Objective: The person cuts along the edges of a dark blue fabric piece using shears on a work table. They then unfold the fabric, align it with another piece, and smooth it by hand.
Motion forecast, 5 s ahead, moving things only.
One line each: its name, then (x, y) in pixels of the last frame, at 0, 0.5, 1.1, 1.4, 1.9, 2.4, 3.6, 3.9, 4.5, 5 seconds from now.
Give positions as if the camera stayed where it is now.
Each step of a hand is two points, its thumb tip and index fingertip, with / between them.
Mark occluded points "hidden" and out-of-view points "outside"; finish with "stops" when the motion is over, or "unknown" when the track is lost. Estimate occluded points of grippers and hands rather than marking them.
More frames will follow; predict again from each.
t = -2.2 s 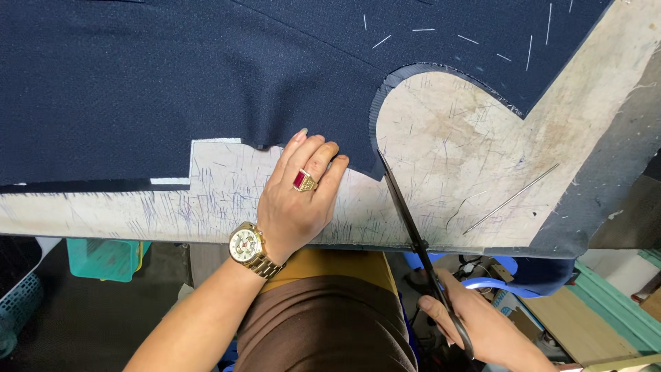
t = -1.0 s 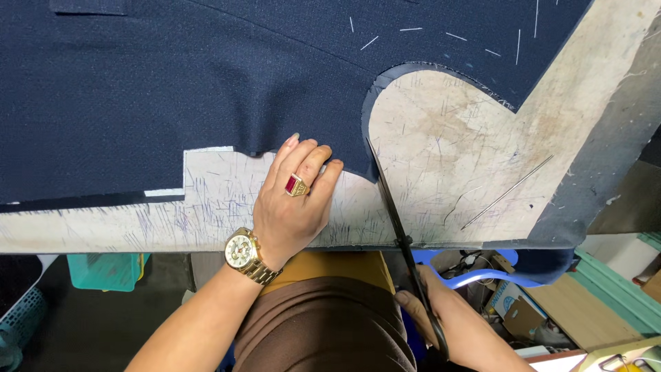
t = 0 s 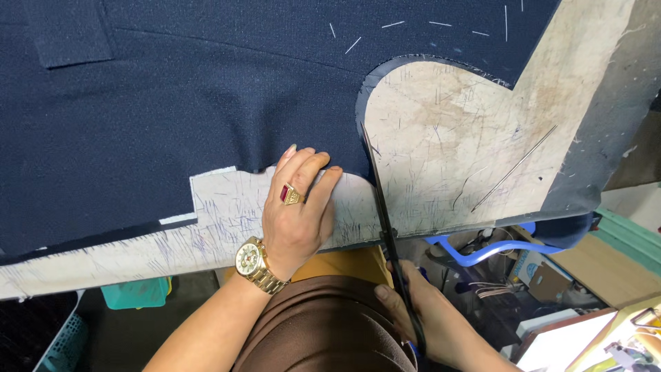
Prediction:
large metal tailor's shears: (388, 236) (368, 235) (350, 229) (339, 223) (329, 215) (334, 217) (416, 271) (480, 302) (486, 250) (434, 262)
left hand: (322, 188)/(338, 170) (312, 192)/(331, 174) (302, 189)/(318, 171) (297, 188)/(310, 168) (287, 185)/(301, 165) (279, 180)/(291, 155) (292, 196)/(315, 173) (396, 205)/(416, 174) (378, 233)/(375, 222) (383, 206)/(371, 168)
right hand: (378, 288)/(379, 279) (350, 291)/(351, 281) (321, 279)/(328, 266) (304, 270)/(311, 268) (290, 260)/(294, 257) (293, 260)/(302, 259) (381, 297)/(367, 274) (444, 317)/(431, 297) (467, 293)/(458, 279) (461, 302)/(441, 302)

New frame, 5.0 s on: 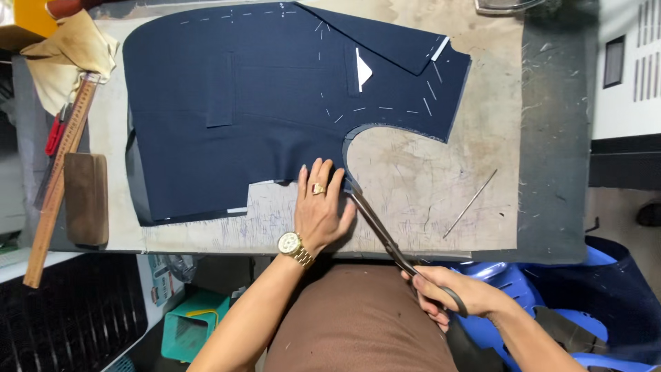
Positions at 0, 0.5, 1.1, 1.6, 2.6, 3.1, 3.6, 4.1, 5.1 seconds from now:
large metal tailor's shears: (393, 251) (378, 242) (350, 231) (356, 237) (352, 241) (346, 236) (338, 230) (329, 227) (314, 215)
left hand: (351, 199)/(341, 172) (335, 171)/(335, 167) (334, 162)/(330, 160) (326, 158)/(332, 162) (326, 158)/(333, 163) (325, 158)/(332, 163) (327, 157)/(330, 161) (328, 161)/(328, 159) (324, 152)/(326, 152)
right hand: (412, 281)/(405, 292) (379, 279)/(374, 285) (329, 255)/(332, 260) (336, 265)/(344, 261) (331, 267)/(335, 269) (321, 261)/(326, 270) (313, 246)/(318, 259) (301, 248)/(305, 258) (282, 227)/(283, 233)

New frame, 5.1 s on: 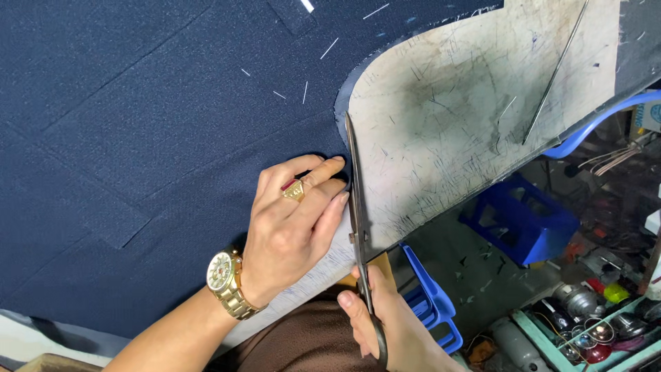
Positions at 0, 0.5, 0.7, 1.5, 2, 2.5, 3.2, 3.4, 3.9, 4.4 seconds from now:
large metal tailor's shears: (358, 238) (346, 236) (339, 238) (321, 236) (305, 234) (305, 224) (300, 218) (296, 217) (286, 216) (285, 207)
dark blue fabric jacket panel: (165, 139) (167, 139) (167, 134) (146, 119) (148, 106) (151, 108) (150, 107) (148, 108) (155, 111) (157, 114)
left hand: (342, 196)/(342, 189) (330, 192)/(332, 184) (323, 188)/(325, 183) (308, 183)/(313, 176) (292, 164)/(293, 161) (274, 151)/(264, 158) (267, 143)/(257, 155) (265, 142)/(253, 154) (260, 140)/(252, 150) (255, 140)/(251, 147)
right hand: (343, 294)/(343, 288) (325, 292)/(328, 279) (315, 292)/(317, 285) (288, 288)/(290, 282) (265, 291)/(270, 283) (262, 282)/(264, 276) (248, 267)/(253, 262) (243, 266)/(248, 265) (228, 265)/(232, 265) (223, 248)/(226, 263)

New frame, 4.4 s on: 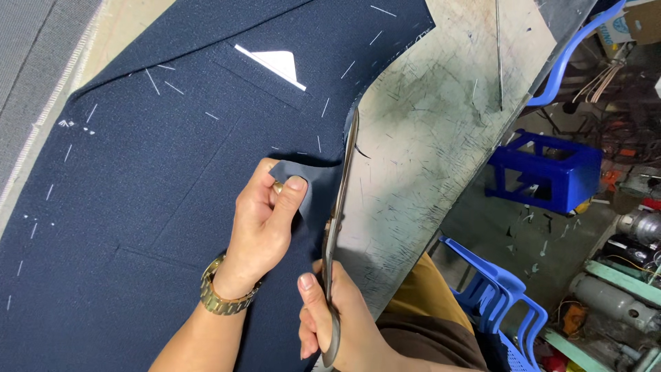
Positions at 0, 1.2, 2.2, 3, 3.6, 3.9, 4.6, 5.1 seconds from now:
large metal tailor's shears: (334, 227) (550, 268) (337, 242) (360, 238) (355, 245) (376, 229) (369, 242) (324, 288)
dark blue fabric jacket panel: (207, 198) (243, 231) stops
left hand: (299, 181)/(297, 189) (366, 218)/(360, 208) (313, 284)/(303, 279) (335, 281)/(326, 271) (339, 274)/(331, 262) (333, 278)/(329, 265) (311, 350)/(300, 337) (322, 348)/(314, 336)
right hand: (301, 276)/(306, 289) (530, 259)/(516, 276) (387, 251)/(372, 234) (388, 260)/(384, 244) (386, 262)/(381, 249) (399, 259)/(393, 245) (393, 271)/(386, 253) (365, 285)/(355, 279)

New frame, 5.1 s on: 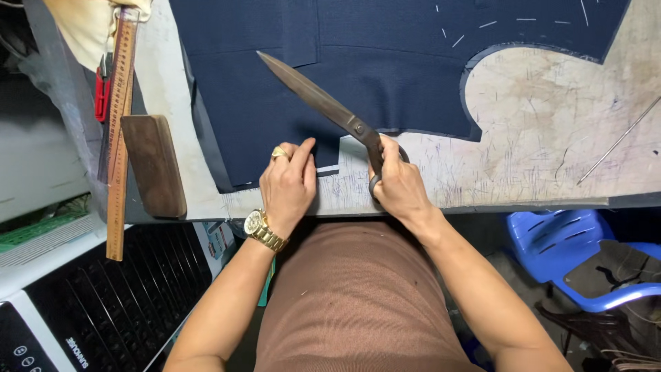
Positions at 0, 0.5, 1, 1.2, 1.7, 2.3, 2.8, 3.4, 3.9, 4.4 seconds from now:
large metal tailor's shears: (354, 126) (373, 126) (427, 154) (436, 192) (457, 176) (458, 154) (449, 137) (457, 131) (464, 168) (374, 243)
left hand: (308, 158)/(314, 143) (309, 144)/(317, 130) (311, 140)/(318, 129) (312, 168)/(313, 157) (317, 168)/(320, 158) (316, 168)/(315, 160) (314, 169)/(313, 161) (314, 170)/(313, 163) (302, 172)/(313, 159) (312, 175)/(315, 166)
right hand: (373, 162)/(376, 143) (382, 164)/(391, 145) (424, 203)/(431, 207) (457, 231)/(467, 232) (492, 204)/(488, 208) (500, 173)/(494, 180) (493, 153)/(506, 158) (501, 148)/(497, 138) (505, 197)/(495, 194) (389, 285)/(377, 279)

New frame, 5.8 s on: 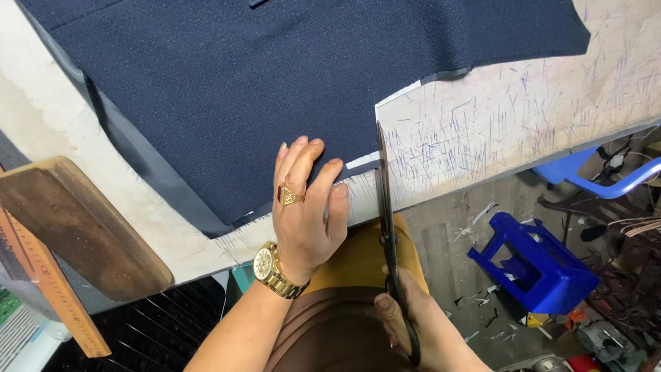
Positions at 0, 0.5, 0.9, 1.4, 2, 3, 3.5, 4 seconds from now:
large metal tailor's shears: (388, 238) (386, 238) (385, 227) (381, 229) (442, 251) (646, 179) outside outside
left hand: (334, 188)/(339, 163) (335, 187)/(338, 163) (337, 188)/(338, 164) (335, 188)/(337, 164) (404, 178)/(408, 155) (311, 193)/(318, 175) (385, 104)/(404, 68) (395, 88)/(419, 56)
right hand: (379, 298)/(374, 276) (378, 298)/(374, 280) (374, 290)/(372, 272) (372, 290)/(368, 272) (434, 309)/(414, 284) (574, 218)/(579, 196) (584, 44)/outside outside

